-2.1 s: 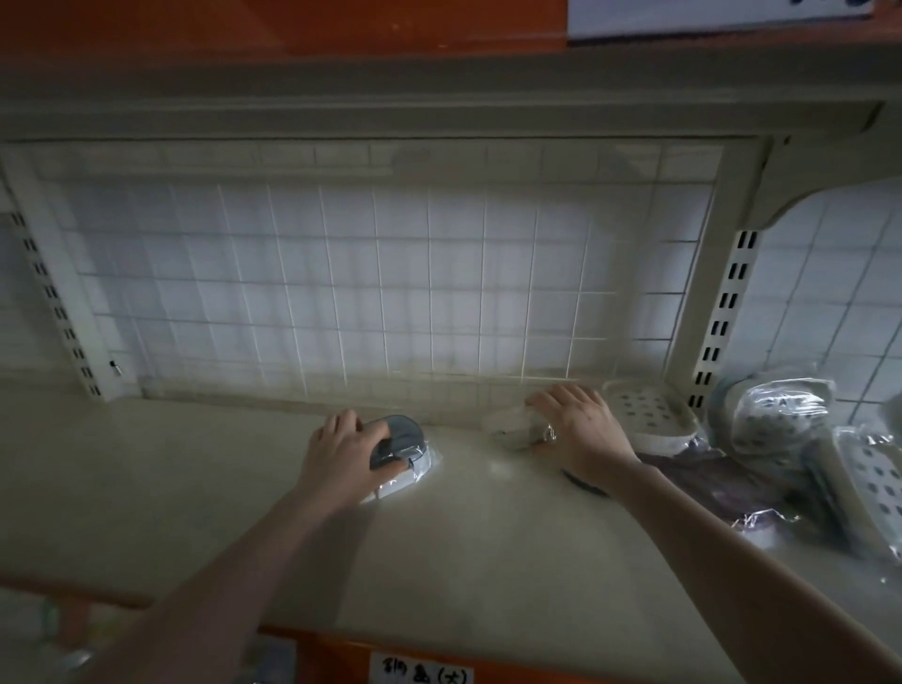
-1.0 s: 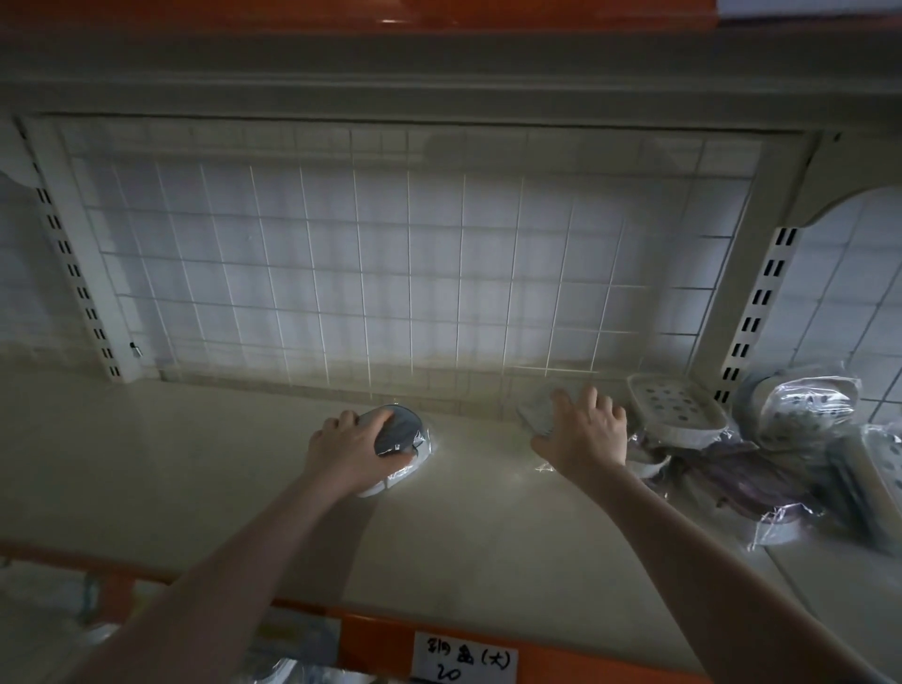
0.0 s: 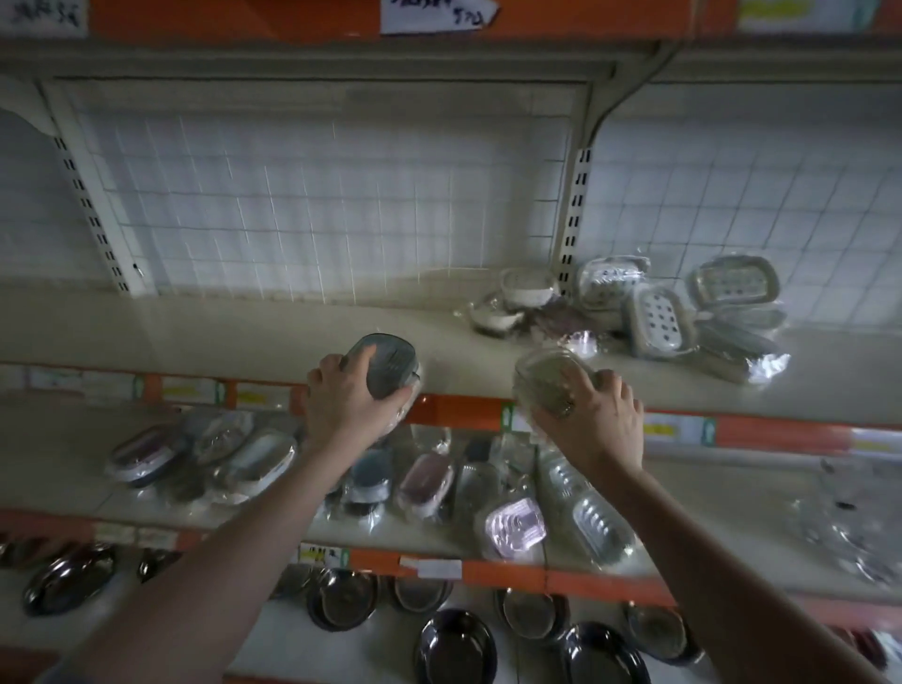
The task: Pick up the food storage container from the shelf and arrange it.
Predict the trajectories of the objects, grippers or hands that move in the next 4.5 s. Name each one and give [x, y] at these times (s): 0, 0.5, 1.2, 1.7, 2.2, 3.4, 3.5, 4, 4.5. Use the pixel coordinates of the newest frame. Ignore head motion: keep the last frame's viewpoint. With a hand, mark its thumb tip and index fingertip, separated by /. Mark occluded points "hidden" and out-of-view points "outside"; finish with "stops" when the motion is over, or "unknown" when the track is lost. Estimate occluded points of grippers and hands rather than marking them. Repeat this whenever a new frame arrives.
wrapped blue-lidded container: [381, 374] [471, 498] [436, 500] [452, 481] [467, 460] [497, 473] [497, 473] hidden hidden
wrapped clear-lidded container: [551, 386] [678, 514] [562, 511] [547, 485] [535, 470] [541, 482] stops
left hand: [409, 383]/[370, 345] [494, 519]/[446, 467] [456, 517]/[421, 483] [469, 496]/[442, 464] [483, 471]/[457, 439] [535, 536]/[508, 503] [540, 514]/[517, 483] [623, 403]/[587, 378] [681, 338]/[643, 315]
right hand: [533, 407]/[565, 372] [656, 540]/[695, 510] [544, 528]/[574, 512] [530, 500]/[552, 480] [522, 475]/[540, 460] [679, 544]/[692, 520] [704, 530]/[719, 505] [811, 450]/[829, 423] [834, 365]/[836, 344]

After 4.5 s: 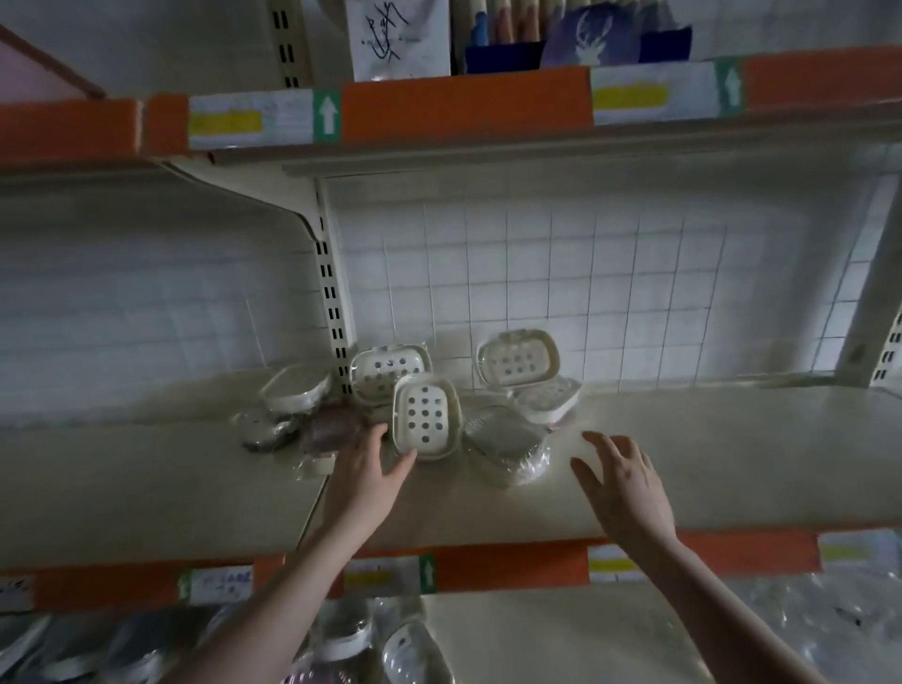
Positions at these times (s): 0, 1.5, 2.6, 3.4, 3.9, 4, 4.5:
wrapped blue-lidded container: [426, 416] [422, 429] [426, 472] [434, 486] [420, 459] [421, 456] [434, 498]
wrapped clear-lidded container: [505, 444] [528, 451] [552, 452] stops
left hand: [412, 446]/[385, 418] [419, 426]/[400, 417] [402, 444]/[406, 444] [443, 482]/[421, 433] [435, 466]/[411, 404] [445, 459]/[418, 401] [448, 512]/[446, 450]
right hand: [575, 459]/[585, 430] [546, 449]/[551, 428] [577, 440]/[563, 427] [581, 441]/[567, 428] [578, 441]/[566, 429] [578, 442]/[566, 431] [543, 468]/[568, 434]

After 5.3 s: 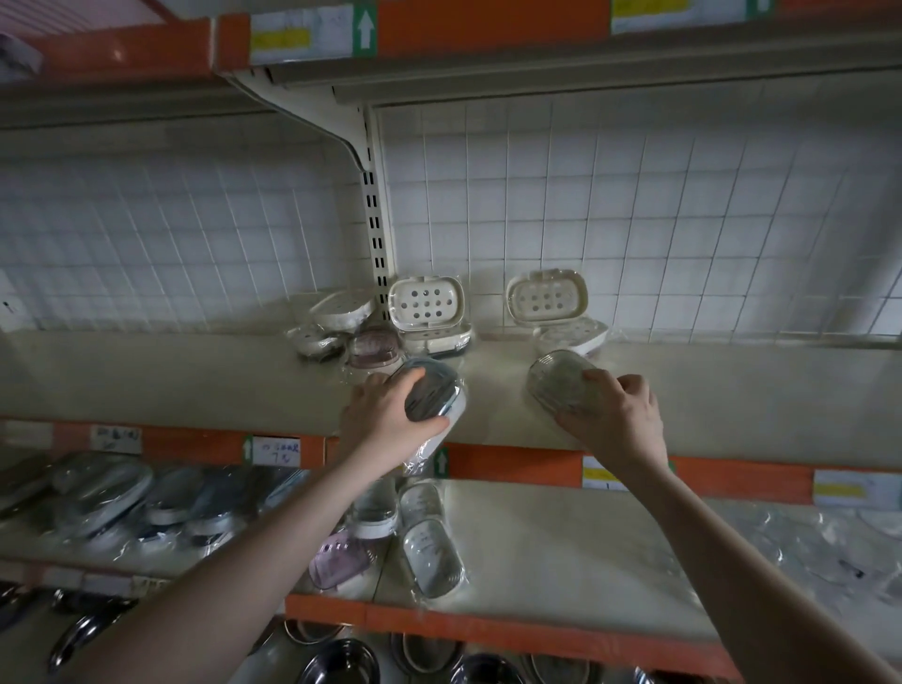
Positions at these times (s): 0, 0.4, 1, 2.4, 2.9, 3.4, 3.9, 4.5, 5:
wrapped blue-lidded container: [430, 402] [395, 436] [416, 574] [488, 519] [487, 509] [477, 517] stops
wrapped clear-lidded container: [567, 391] [564, 429] [583, 577] [577, 537] [565, 519] [557, 531] [557, 531] hidden hidden
left hand: [448, 415]/[423, 364] [414, 457]/[388, 396] [439, 600]/[412, 528] [506, 529]/[479, 502] [507, 528]/[480, 495] [480, 584]/[471, 552] [378, 594]/[372, 547] [242, 437]/[232, 408] [263, 355]/[248, 330]
right hand: [555, 414]/[584, 372] [552, 454]/[593, 407] [557, 621]/[607, 560] [564, 552]/[585, 532] [550, 545]/[580, 511] [563, 615]/[572, 583] [502, 617]/[520, 575] [411, 448]/[428, 410] [375, 359]/[395, 338]

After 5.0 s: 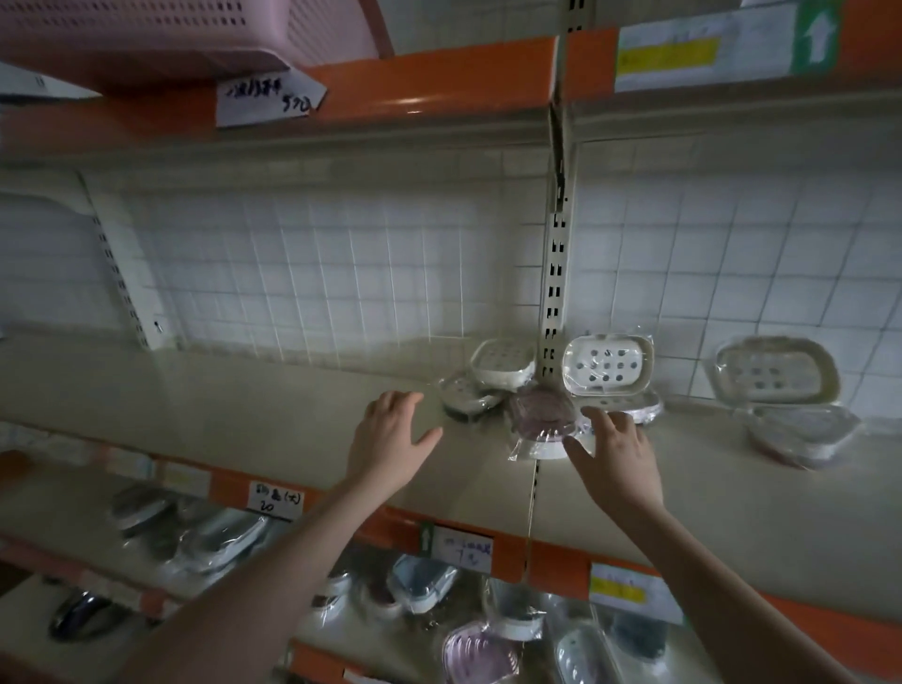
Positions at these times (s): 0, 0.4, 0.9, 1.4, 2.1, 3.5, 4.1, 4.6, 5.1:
wrapped clear-lidded container: [503, 362] [503, 362] [504, 363] [483, 364] [439, 378] [448, 391] [371, 418] [246, 531] [175, 613]
wrapped purple-lidded container: [543, 420] [543, 420] [540, 418] [539, 425] [539, 427] [538, 433] [497, 466] [434, 589] [358, 666]
left hand: [439, 420]/[418, 388] [457, 383]/[448, 349] [497, 391]/[503, 353] [471, 399]/[467, 369] [417, 338]/[419, 348] [445, 406]/[443, 363] [374, 434]/[362, 380] [260, 559]/[242, 490] [188, 644]/[171, 577]
right hand: [568, 437]/[586, 410] [525, 426]/[550, 418] [531, 435]/[549, 419] [531, 443]/[553, 423] [534, 442]/[554, 424] [505, 439]/[544, 422] [460, 472]/[506, 447] [383, 618]/[445, 566] outside/[372, 655]

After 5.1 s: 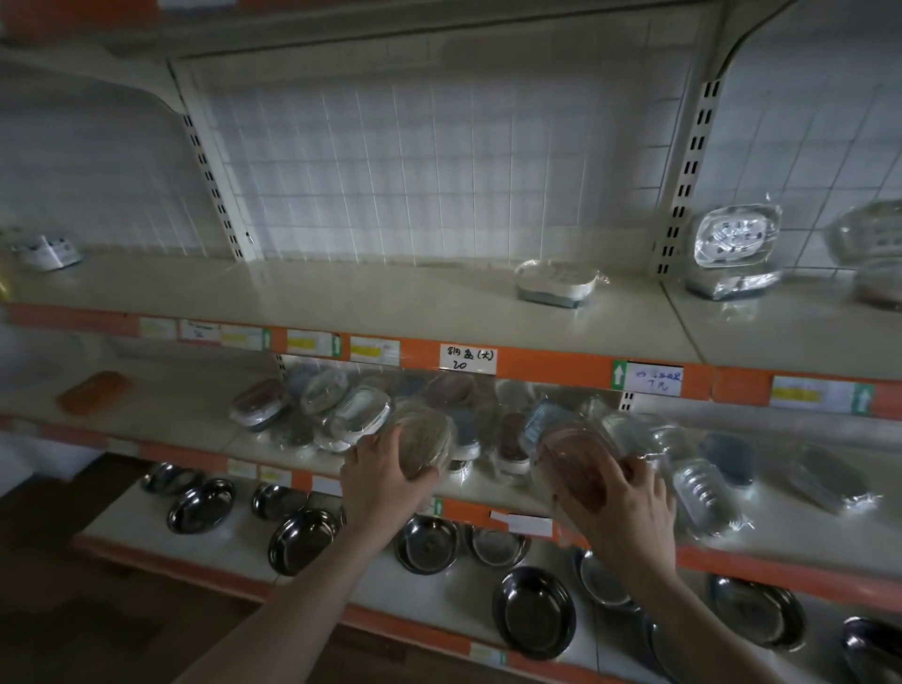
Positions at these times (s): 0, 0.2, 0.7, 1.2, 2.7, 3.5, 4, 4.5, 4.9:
wrapped clear-lidded container: [420, 441] [390, 435] [373, 414] [412, 406] [414, 419] hidden hidden hidden hidden
wrapped purple-lidded container: [578, 470] [533, 467] [478, 454] [489, 425] [498, 418] [498, 418] hidden hidden hidden
wrapped blue-lidded container: [555, 283] [555, 283] [555, 283] [555, 283] [555, 283] [555, 283] [564, 282] [597, 286] [583, 294]
left hand: [435, 463]/[397, 421] [405, 453]/[372, 417] [382, 429]/[359, 400] [424, 420]/[403, 393] [517, 426]/[493, 399] [580, 294]/[557, 260] [595, 306]/[587, 263] [651, 280]/[605, 288] [620, 249]/[608, 244]
right hand: [555, 495]/[591, 460] [511, 483]/[548, 454] [457, 464]/[496, 447] [469, 434]/[498, 427] [677, 455]/[689, 434] [717, 314]/[732, 298] [739, 293]/[754, 275] [740, 270]/[755, 238] [717, 248]/[742, 203]

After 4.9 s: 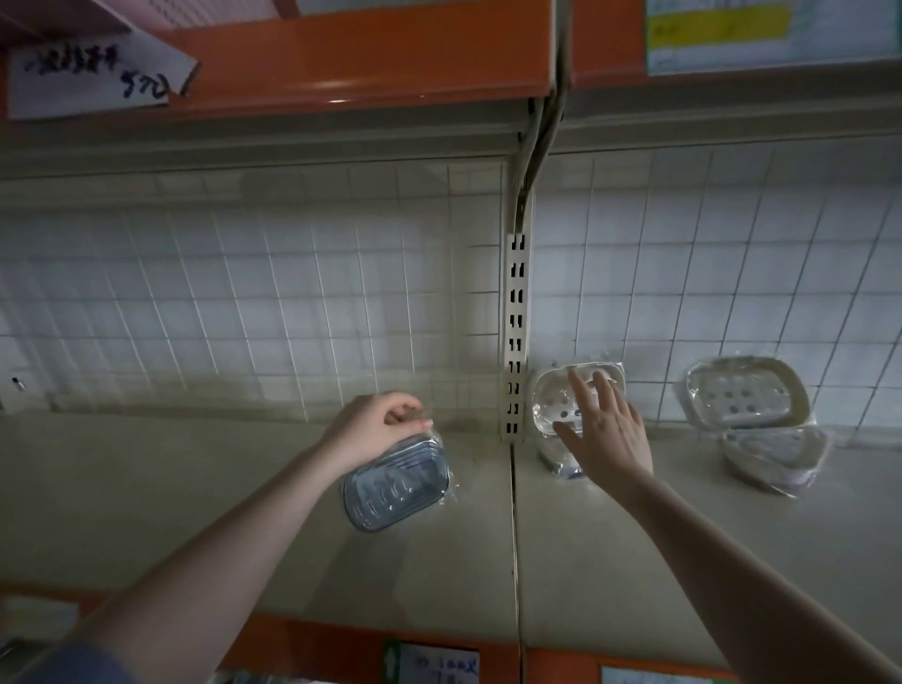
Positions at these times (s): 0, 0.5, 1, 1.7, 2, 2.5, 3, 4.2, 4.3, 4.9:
wrapped blue-lidded container: [396, 481] [395, 466] [405, 453] [410, 438] [418, 457] [426, 475] [426, 481] outside outside outside
wrapped blue-lidded container: [575, 398] [579, 394] [583, 396] [612, 397] [634, 404] [647, 400] [636, 407] outside outside outside
left hand: [432, 427]/[426, 413] [413, 405]/[407, 410] [429, 456]/[416, 415] [426, 447]/[411, 389] [435, 437]/[410, 405] [453, 457]/[433, 430] [448, 494]/[423, 435] outside outside outside
right hand: [554, 416]/[576, 362] [512, 422]/[578, 362] [542, 433]/[568, 371] [584, 433]/[610, 409] [613, 429]/[646, 377] [614, 413]/[665, 391] [609, 428]/[652, 403] outside outside outside

